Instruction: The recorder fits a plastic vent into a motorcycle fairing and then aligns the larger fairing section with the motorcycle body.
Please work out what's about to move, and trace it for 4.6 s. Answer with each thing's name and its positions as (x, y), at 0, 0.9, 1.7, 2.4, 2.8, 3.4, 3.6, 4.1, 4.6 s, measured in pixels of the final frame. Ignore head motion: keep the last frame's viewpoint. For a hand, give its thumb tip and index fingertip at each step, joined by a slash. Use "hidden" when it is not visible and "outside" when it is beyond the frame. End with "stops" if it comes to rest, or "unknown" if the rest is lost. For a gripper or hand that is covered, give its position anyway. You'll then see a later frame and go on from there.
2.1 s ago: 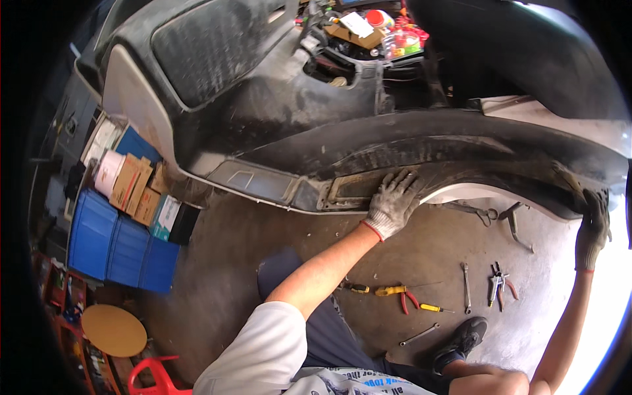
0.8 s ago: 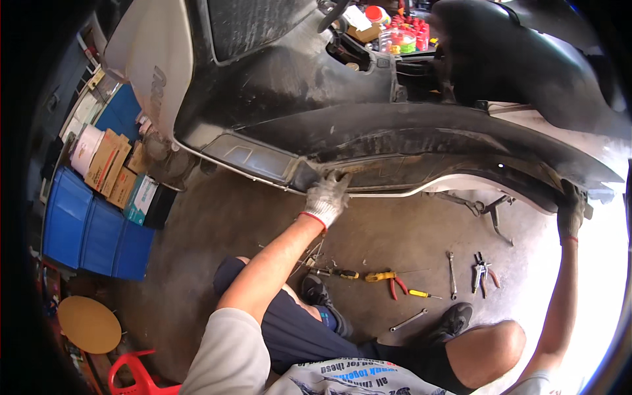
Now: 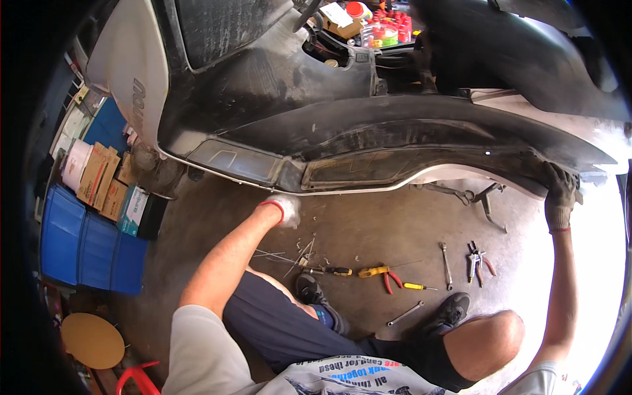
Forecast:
left hand: (292, 224)/(296, 208) (380, 188)/(381, 156) (383, 183)/(385, 166) (364, 190)/(365, 168) (333, 196)/(323, 170) (325, 183)/(324, 164) (340, 189)/(339, 166) (383, 195)/(380, 162) (412, 182)/(413, 154)
right hand: (557, 182)/(548, 163) (553, 180)/(547, 162) (547, 171)/(542, 148) (548, 178)/(535, 152) (406, 188)/(392, 166) (359, 187)/(350, 156) (354, 187)/(345, 159) (441, 177)/(428, 147) (440, 179)/(432, 151)

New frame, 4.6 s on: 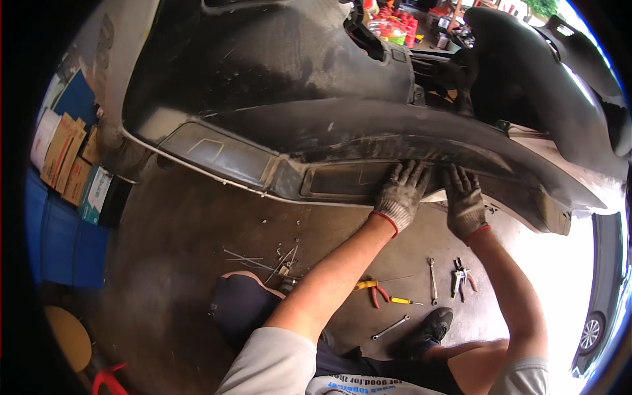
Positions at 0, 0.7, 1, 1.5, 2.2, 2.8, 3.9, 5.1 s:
long black rubber footboard mat: (439, 176) (454, 175) (447, 173) (455, 176) (476, 178) (479, 177) (482, 178) (499, 179)
left hand: (420, 198)/(425, 168) (330, 201)/(312, 165) (375, 214)/(376, 180) (398, 202)/(403, 174) (435, 186)/(445, 164) (438, 186)/(447, 162) (433, 184)/(437, 160) (488, 197)/(494, 170)
right hand: (451, 200)/(449, 170) (445, 197)/(443, 168) (473, 209)/(474, 183) (541, 221)/(551, 207) (546, 198)/(547, 189) (545, 200)/(544, 188) (569, 219)/(566, 215) (575, 207)/(567, 206)

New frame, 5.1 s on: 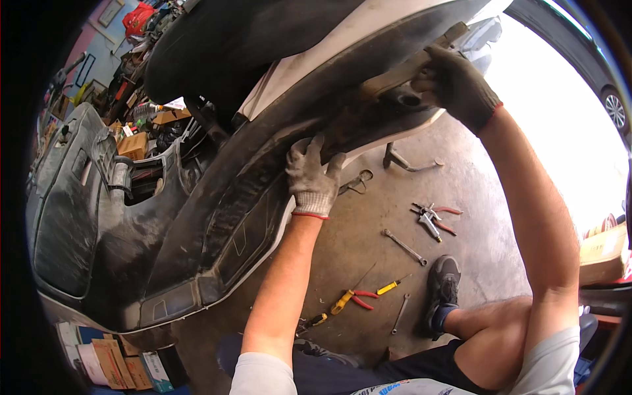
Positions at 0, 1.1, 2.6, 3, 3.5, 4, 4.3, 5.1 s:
long black rubber footboard mat: (311, 146) (300, 155) (322, 148) (328, 139) (323, 142) (328, 138) (339, 128) (333, 137)
left hand: (342, 157)/(318, 134) (330, 163)/(301, 141) (390, 141)/(373, 98) (382, 139)/(373, 103) (389, 136)/(377, 95) (405, 130)/(392, 87) (416, 131)/(411, 82) (426, 126)/(426, 98)
right hand: (430, 52)/(419, 64) (330, 109)/(333, 98) (419, 84)/(415, 90) (420, 69)/(425, 73) (436, 79)/(431, 90) (461, 92)/(455, 97) (451, 99)/(449, 103) (451, 102)/(449, 102)

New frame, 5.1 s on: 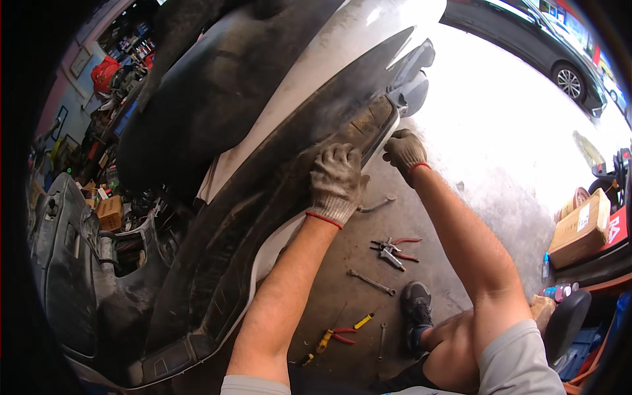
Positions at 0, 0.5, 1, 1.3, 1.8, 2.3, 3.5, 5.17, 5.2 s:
left hand: (364, 175)/(359, 151) (355, 171)/(352, 144) (355, 174)/(346, 132) (356, 170)/(349, 138) (360, 173)/(350, 136) (364, 170)/(352, 138) (367, 169)/(358, 134) stops
right hand: (390, 143)/(389, 142) (382, 145)/(381, 147) (385, 122)/(383, 133) (379, 121)/(389, 132) (375, 117)/(378, 126) (380, 101)/(390, 109) (375, 104)/(379, 114) (381, 106)/(381, 108) (382, 103)/(383, 105)

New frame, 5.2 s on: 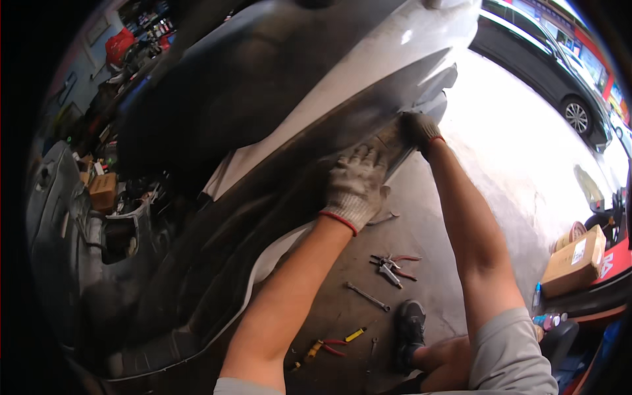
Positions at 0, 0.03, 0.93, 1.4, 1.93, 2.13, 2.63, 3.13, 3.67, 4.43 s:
long black rubber footboard mat: (281, 215) (282, 216) (271, 237) (270, 241) (260, 242) (257, 245) (266, 233) (265, 232) (264, 236) (260, 238)
small dark plastic fuel hatch lid: hidden hidden (89, 219) (89, 219) (89, 219) (89, 219) (85, 214) (121, 234) stops
left hand: (384, 188)/(382, 152) (385, 188)/(384, 153) (381, 184)/(371, 157) (396, 181)/(376, 147) (271, 270)/(256, 244) (253, 302)/(240, 278) (97, 222)/(71, 209) (136, 241)/(133, 232) (141, 231)/(141, 221) (136, 225)/(137, 224)
right hand: (402, 123)/(402, 125) (404, 120)/(403, 122) (400, 130)/(404, 113) (389, 149)/(379, 129) (382, 141)/(376, 128) (385, 141)/(381, 127) (381, 145)/(377, 133) stops

